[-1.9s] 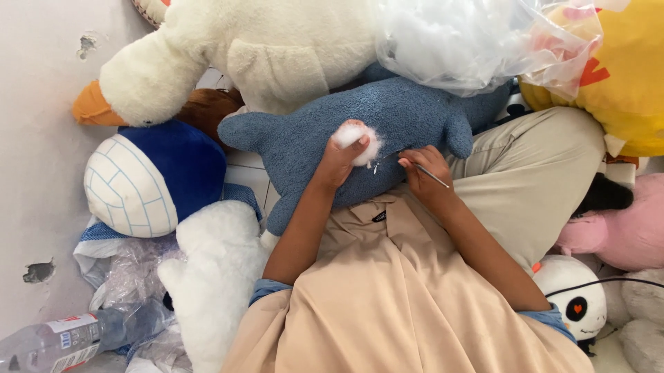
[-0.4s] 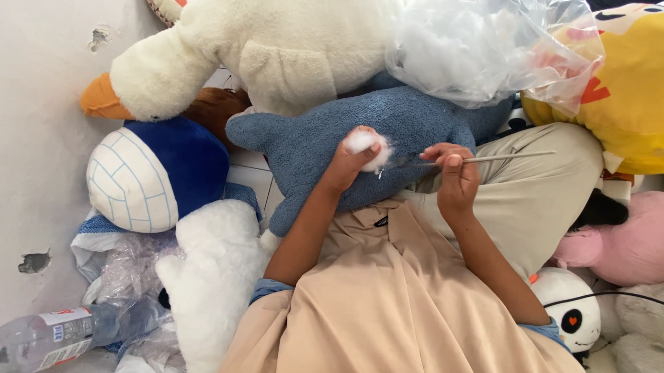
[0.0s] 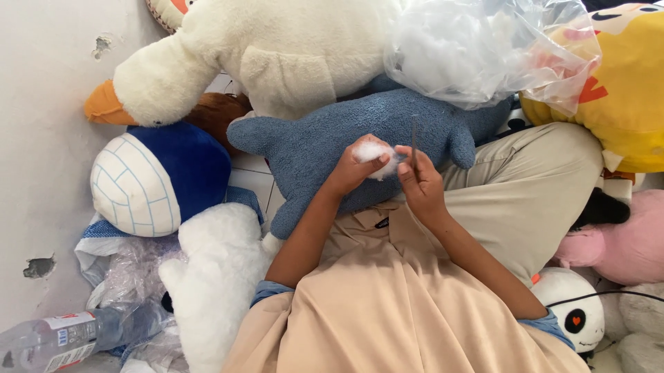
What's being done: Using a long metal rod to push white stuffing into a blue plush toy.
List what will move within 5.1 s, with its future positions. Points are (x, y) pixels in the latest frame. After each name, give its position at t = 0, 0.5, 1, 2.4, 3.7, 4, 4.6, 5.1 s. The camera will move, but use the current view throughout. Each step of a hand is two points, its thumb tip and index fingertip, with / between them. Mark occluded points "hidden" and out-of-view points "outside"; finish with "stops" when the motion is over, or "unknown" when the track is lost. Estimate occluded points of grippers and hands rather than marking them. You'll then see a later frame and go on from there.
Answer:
long metal rod: (414, 147) (401, 154) (430, 136) (460, 166) (457, 158) (428, 174) (436, 171) (426, 170)
wad of white stuffing: (375, 156) (377, 155) (365, 152) (354, 146) (356, 147) (357, 146) stops
left hand: (391, 156)/(386, 150) (397, 167)/(390, 151) (377, 155)/(371, 140) (362, 141)/(358, 128) (366, 143)/(360, 131) (366, 143)/(362, 130) (370, 144)/(363, 131) (372, 145)/(365, 133)
right hand: (404, 164)/(400, 148) (394, 157)/(396, 161) (426, 142)/(428, 148) (438, 163)/(434, 160) (436, 156)/(427, 158) (402, 167)/(403, 164) (417, 168)/(415, 167) (411, 168)/(411, 172)

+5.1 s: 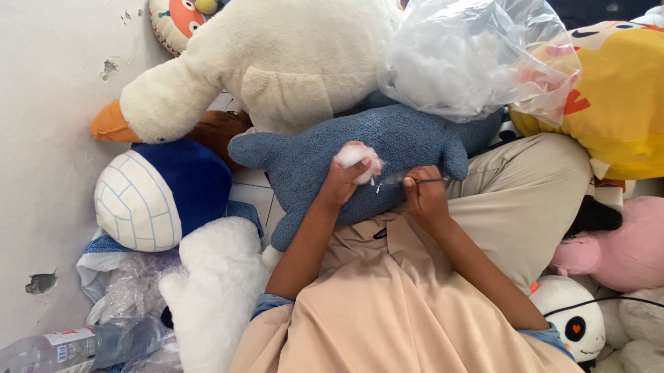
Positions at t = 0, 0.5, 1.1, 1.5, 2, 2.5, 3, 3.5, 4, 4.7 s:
long metal rod: (420, 181) (434, 169) (395, 158) (392, 155) (420, 144) (391, 166) (457, 161) (430, 178) (428, 179) (435, 172)
left hand: (368, 159)/(361, 147) (371, 160)/(363, 148) (376, 157)/(373, 148) (382, 158)/(375, 146) (381, 163)/(368, 149) (353, 156)/(353, 144) (355, 156)/(356, 143) (358, 157)/(357, 143) (359, 156)/(356, 143) (370, 163)/(363, 147)
right hand: (405, 180)/(406, 183) (418, 172)/(409, 179) (375, 180)/(387, 171) (381, 175)/(384, 166) (403, 161)/(404, 160) (390, 181)/(393, 181) (447, 165)/(430, 169) (411, 176)/(411, 175) (411, 175)/(411, 177) (420, 170)/(414, 173)

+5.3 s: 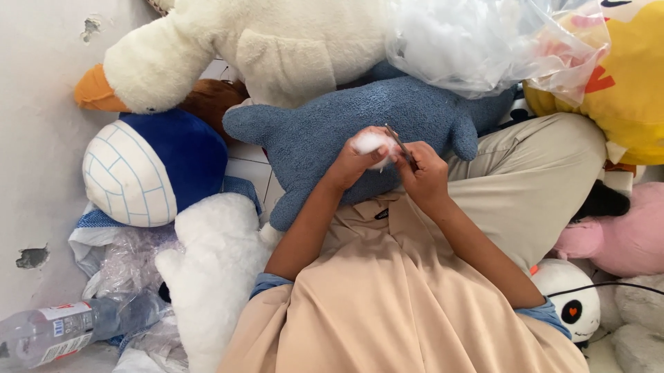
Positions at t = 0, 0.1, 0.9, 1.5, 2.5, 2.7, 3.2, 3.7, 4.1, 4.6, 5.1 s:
long metal rod: (402, 147) (406, 144) (400, 152) (489, 145) (475, 156) (444, 159) (446, 149) (440, 169) (430, 170) (424, 180) (415, 188)
left hand: (388, 148)/(388, 137) (393, 153)/(388, 139) (373, 135)/(370, 123) (374, 137)/(370, 126) (375, 139)/(371, 126) (376, 140)/(372, 127) (380, 142)/(374, 126) stops
right hand: (392, 154)/(396, 152) (400, 151)/(401, 154) (409, 164)/(401, 154) (470, 149)/(462, 147) (456, 150)/(448, 149) (425, 156)/(418, 158) (420, 148)/(417, 151) (424, 165)/(421, 162) (412, 166)/(410, 162) (406, 170)/(408, 162) (401, 168)/(402, 161)

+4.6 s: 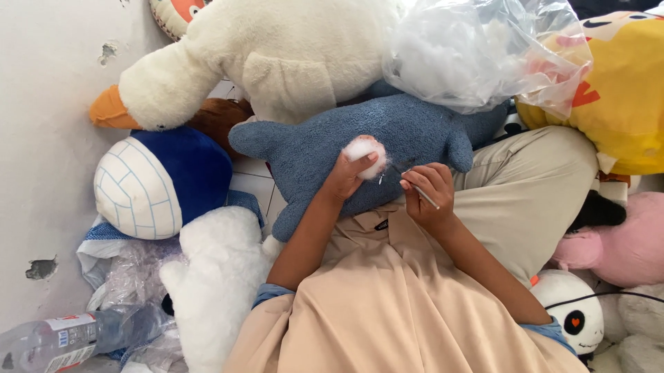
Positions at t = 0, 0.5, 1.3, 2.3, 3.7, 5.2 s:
long metal rod: (418, 190) (410, 198) (409, 156) (455, 139) (451, 168) (438, 183)
wad of white stuffing: (365, 155) (366, 157) (385, 167) (362, 158) (362, 161) (367, 159)
left hand: (376, 154)/(371, 141) (377, 154)/(372, 141) (400, 173)/(397, 158) (370, 150)/(370, 143) (369, 152)/(368, 146) (371, 147)/(374, 151)
right hand: (400, 180)/(402, 174) (396, 180)/(396, 173) (390, 184)/(402, 164) (438, 152)/(438, 155) (429, 164)/(418, 169) (418, 173)/(409, 176)

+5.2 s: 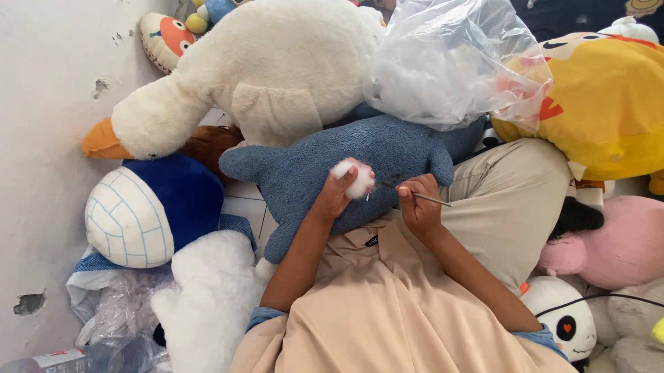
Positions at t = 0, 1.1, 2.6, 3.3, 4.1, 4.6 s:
long metal rod: (420, 196) (400, 173) (381, 175) (439, 187) (432, 208) (392, 206)
wad of white stuffing: (354, 176) (382, 191) (340, 185) (343, 186) (348, 188) (349, 187)
left hand: (357, 165)/(360, 169) (390, 195)/(387, 192) (339, 174)/(339, 183) (341, 178)/(337, 185) (344, 175)/(340, 183) (348, 175)/(343, 182)
right hand: (402, 188)/(394, 191) (398, 183)/(395, 185) (387, 196)/(392, 186) (421, 185)/(412, 185) (407, 198)/(402, 194) (371, 193)/(374, 189)

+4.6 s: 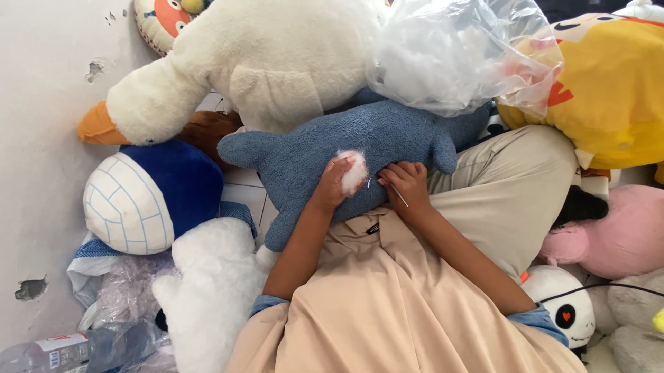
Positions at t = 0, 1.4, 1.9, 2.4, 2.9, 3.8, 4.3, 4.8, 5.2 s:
long metal rod: (396, 192) (396, 188) (429, 166) (414, 114) (401, 128) (375, 175) (466, 145) (440, 158) (414, 164)
wad of white stuffing: (353, 171) (379, 169) (378, 135) (375, 140) (375, 151) (355, 140) stops
left hand: (352, 159)/(346, 167) (386, 175)/(387, 160) (386, 142)/(385, 120) (383, 148)/(384, 136) (380, 150)/(383, 148) (360, 133)/(362, 127) stops
right hand: (376, 178)/(378, 173) (378, 175)/(379, 172) (410, 158)/(396, 164) (396, 135)/(399, 131) (390, 147)/(392, 150) (384, 182)/(383, 167) (444, 149)/(423, 151) (423, 156)/(409, 160) (391, 162)/(384, 168)

